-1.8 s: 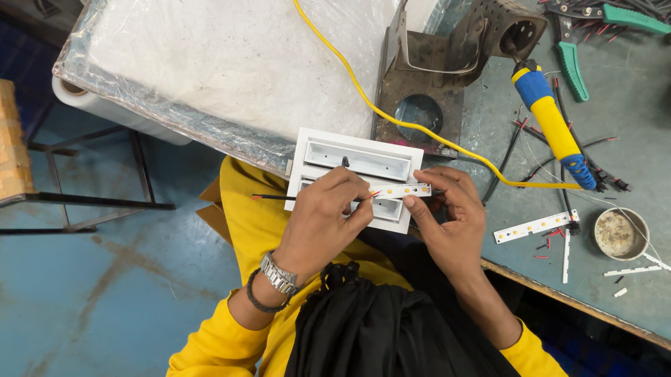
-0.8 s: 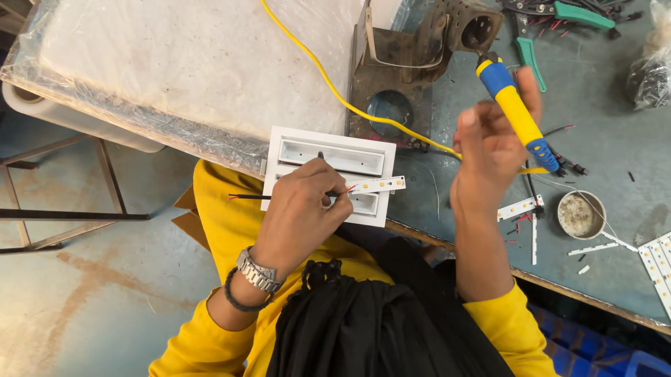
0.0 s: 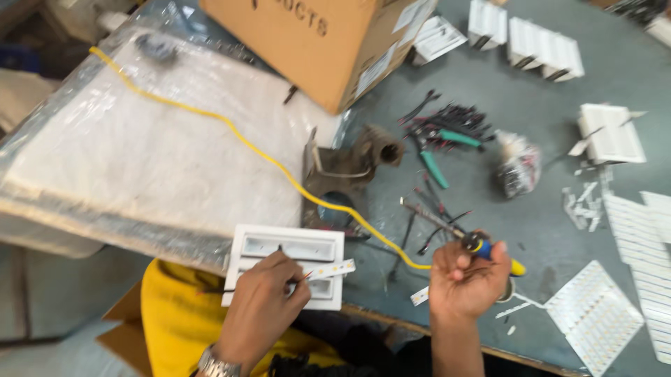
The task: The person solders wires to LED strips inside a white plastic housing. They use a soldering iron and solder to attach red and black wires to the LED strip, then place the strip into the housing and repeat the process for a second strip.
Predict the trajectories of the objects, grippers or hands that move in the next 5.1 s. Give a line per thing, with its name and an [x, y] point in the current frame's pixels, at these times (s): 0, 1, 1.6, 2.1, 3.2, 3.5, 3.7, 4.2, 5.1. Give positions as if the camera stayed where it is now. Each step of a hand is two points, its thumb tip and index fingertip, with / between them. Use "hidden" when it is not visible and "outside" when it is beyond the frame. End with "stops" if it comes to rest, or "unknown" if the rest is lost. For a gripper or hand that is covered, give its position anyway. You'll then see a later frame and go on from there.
yellow and blue soldering iron: [477, 245] [512, 271] [515, 293] [503, 285] [480, 250] [467, 261] [450, 263] [439, 263] [439, 259]
black cable with red and black leads: [231, 291] [222, 295] [217, 296] [217, 296] [225, 291] [231, 287] stops
right hand: [508, 245]/[480, 237] [512, 275]/[502, 263] [496, 294]/[492, 281] [485, 285]/[482, 274] [496, 244]/[480, 249] [473, 261]/[460, 255] [456, 265]/[446, 257] [439, 265]/[429, 256] [437, 261]/[430, 251]

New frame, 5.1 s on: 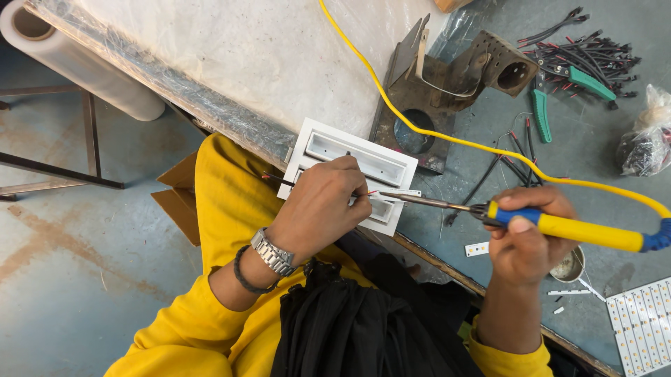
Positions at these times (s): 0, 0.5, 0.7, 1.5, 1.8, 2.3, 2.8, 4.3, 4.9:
yellow and blue soldering iron: [524, 219] [581, 223] [561, 246] [540, 199] [538, 196] [536, 195] [543, 197] [504, 277] [577, 256]
right hand: [519, 220]/[511, 208] [579, 221]/[583, 211] [550, 245]/[552, 228] [560, 203]/[544, 188] [555, 197]/[540, 183] [551, 193]/[535, 181] [569, 198]/[547, 187] [471, 261]/[467, 240] [574, 257]/[583, 233]

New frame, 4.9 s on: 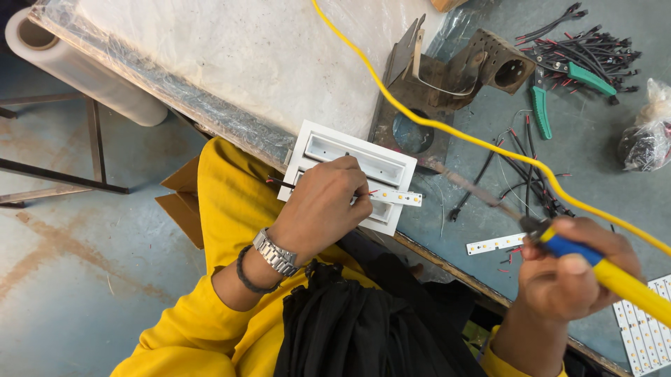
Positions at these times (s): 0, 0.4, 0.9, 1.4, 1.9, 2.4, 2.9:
yellow and blue soldering iron: [577, 253] [571, 266] [503, 276] [493, 269] [494, 265] [500, 265] [495, 262]
right hand: [573, 254]/[582, 230] [573, 265]/[566, 246] [468, 259]/[467, 238] [460, 253]/[458, 234] [462, 249]/[459, 232] [471, 253]/[469, 235] [462, 247]/[461, 231]

